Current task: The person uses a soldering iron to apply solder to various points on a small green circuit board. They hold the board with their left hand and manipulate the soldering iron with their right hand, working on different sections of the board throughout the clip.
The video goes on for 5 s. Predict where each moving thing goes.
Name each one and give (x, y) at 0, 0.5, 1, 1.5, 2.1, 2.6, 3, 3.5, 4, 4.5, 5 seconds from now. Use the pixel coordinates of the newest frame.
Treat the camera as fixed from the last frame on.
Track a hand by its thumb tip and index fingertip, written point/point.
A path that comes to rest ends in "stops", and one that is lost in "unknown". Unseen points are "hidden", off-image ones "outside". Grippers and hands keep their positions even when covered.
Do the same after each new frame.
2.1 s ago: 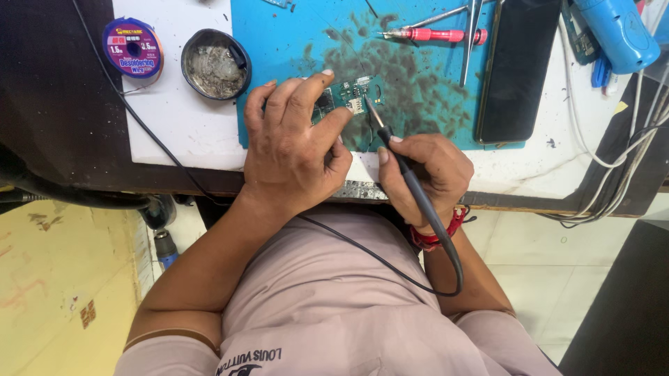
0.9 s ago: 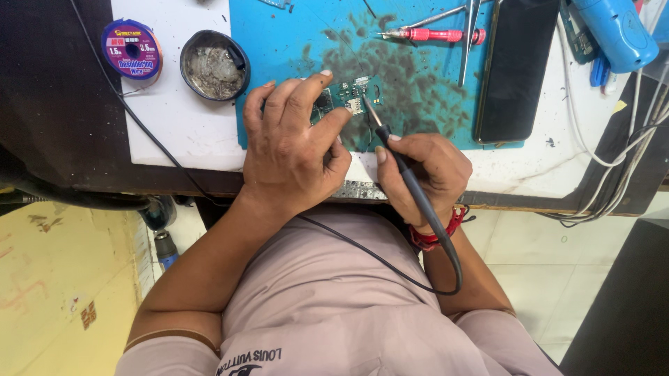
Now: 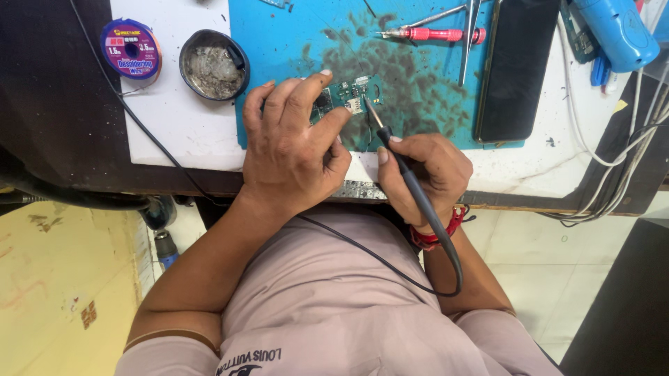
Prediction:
grey-handled soldering iron: (409, 178) (415, 177) (421, 175) (430, 174) (399, 184) (414, 179) (405, 188) (398, 183) stops
left hand: (336, 138)/(344, 111) (335, 138)/(341, 114) (351, 138)/(347, 83) (321, 114)/(341, 93) (325, 134)/(322, 98) (331, 138)/(344, 88) (333, 128)/(319, 87) (331, 131)/(323, 87) stops
right hand: (385, 151)/(396, 142) (390, 147)/(402, 140) (396, 146)/(414, 133) (408, 144)/(424, 128) (370, 164)/(378, 139) (393, 148)/(402, 134) (377, 159)/(391, 154) (369, 156)/(385, 150) stops

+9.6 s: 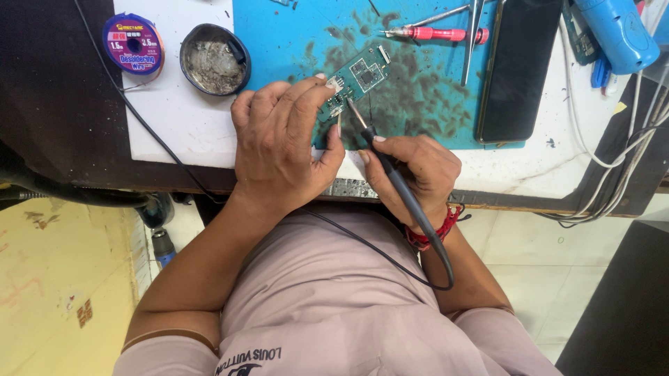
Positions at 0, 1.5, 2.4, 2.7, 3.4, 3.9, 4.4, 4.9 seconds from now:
left hand: (335, 128)/(328, 85) (335, 127)/(327, 86) (335, 128)/(327, 86) (334, 130)/(330, 90) (336, 132)/(333, 110) stops

